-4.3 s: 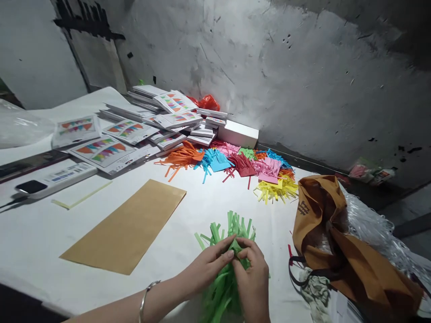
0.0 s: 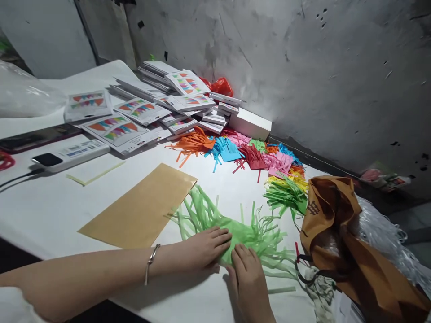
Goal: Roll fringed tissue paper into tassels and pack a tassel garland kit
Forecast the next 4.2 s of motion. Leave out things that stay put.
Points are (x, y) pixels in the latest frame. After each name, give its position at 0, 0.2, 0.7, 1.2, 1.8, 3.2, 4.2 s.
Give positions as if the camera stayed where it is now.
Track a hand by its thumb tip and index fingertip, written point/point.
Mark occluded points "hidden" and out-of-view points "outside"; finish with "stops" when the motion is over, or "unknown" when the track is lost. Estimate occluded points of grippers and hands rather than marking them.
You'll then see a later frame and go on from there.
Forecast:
left hand: (224, 269)/(236, 249) (223, 259)/(232, 247) (219, 254)/(229, 251) (218, 268)/(217, 261) (221, 242)/(215, 249) (212, 234)/(211, 239) (222, 226)/(223, 226)
right hand: (229, 264)/(229, 250) (236, 252)/(236, 236) (239, 268)/(239, 248) (239, 267)/(232, 269) (240, 254)/(235, 257) (240, 249)/(232, 246) (236, 236)/(232, 241)

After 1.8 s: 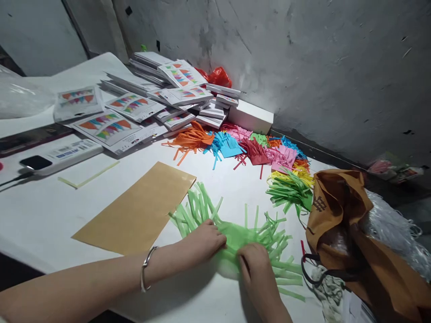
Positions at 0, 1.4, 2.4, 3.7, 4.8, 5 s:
left hand: (222, 243)/(216, 250) (213, 234)/(212, 240) (223, 226)/(224, 226) (224, 232)/(220, 237) (227, 227)/(226, 231) (229, 233)/(224, 240)
right hand: (243, 255)/(237, 258) (242, 251)/(234, 247) (238, 237)/(234, 242) (235, 237)/(231, 241) (246, 243)/(243, 243) (244, 247)/(235, 247)

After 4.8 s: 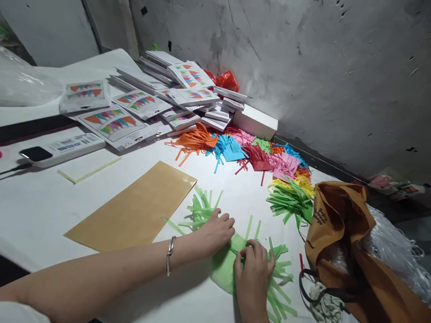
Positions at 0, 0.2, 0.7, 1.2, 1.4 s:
green fringed tissue sheet: (235, 247) (236, 244) (242, 227) (386, 315) outside
green fringed tissue sheet: (224, 269) (224, 269) (240, 264) (247, 257) (247, 259)
left hand: (225, 235)/(224, 239) (227, 241)/(221, 248) (225, 255)/(225, 257) (244, 242)/(246, 248) (324, 306)/(327, 303)
right hand: (244, 253)/(241, 253) (242, 258)/(232, 257) (266, 232)/(261, 230) outside outside

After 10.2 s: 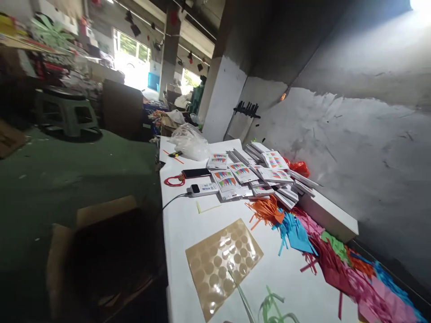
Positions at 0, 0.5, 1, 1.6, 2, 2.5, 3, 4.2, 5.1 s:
green fringed tissue sheet: hidden (202, 223) (209, 214) stops
green fringed tissue sheet: (273, 310) (273, 310) outside outside outside outside outside outside outside

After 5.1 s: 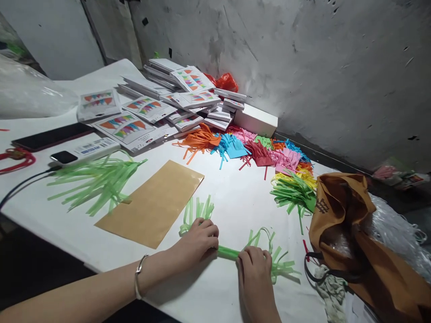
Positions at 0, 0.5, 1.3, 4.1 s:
right hand: (243, 257)/(236, 261) (238, 251)/(232, 251) (242, 258)/(238, 262) unknown

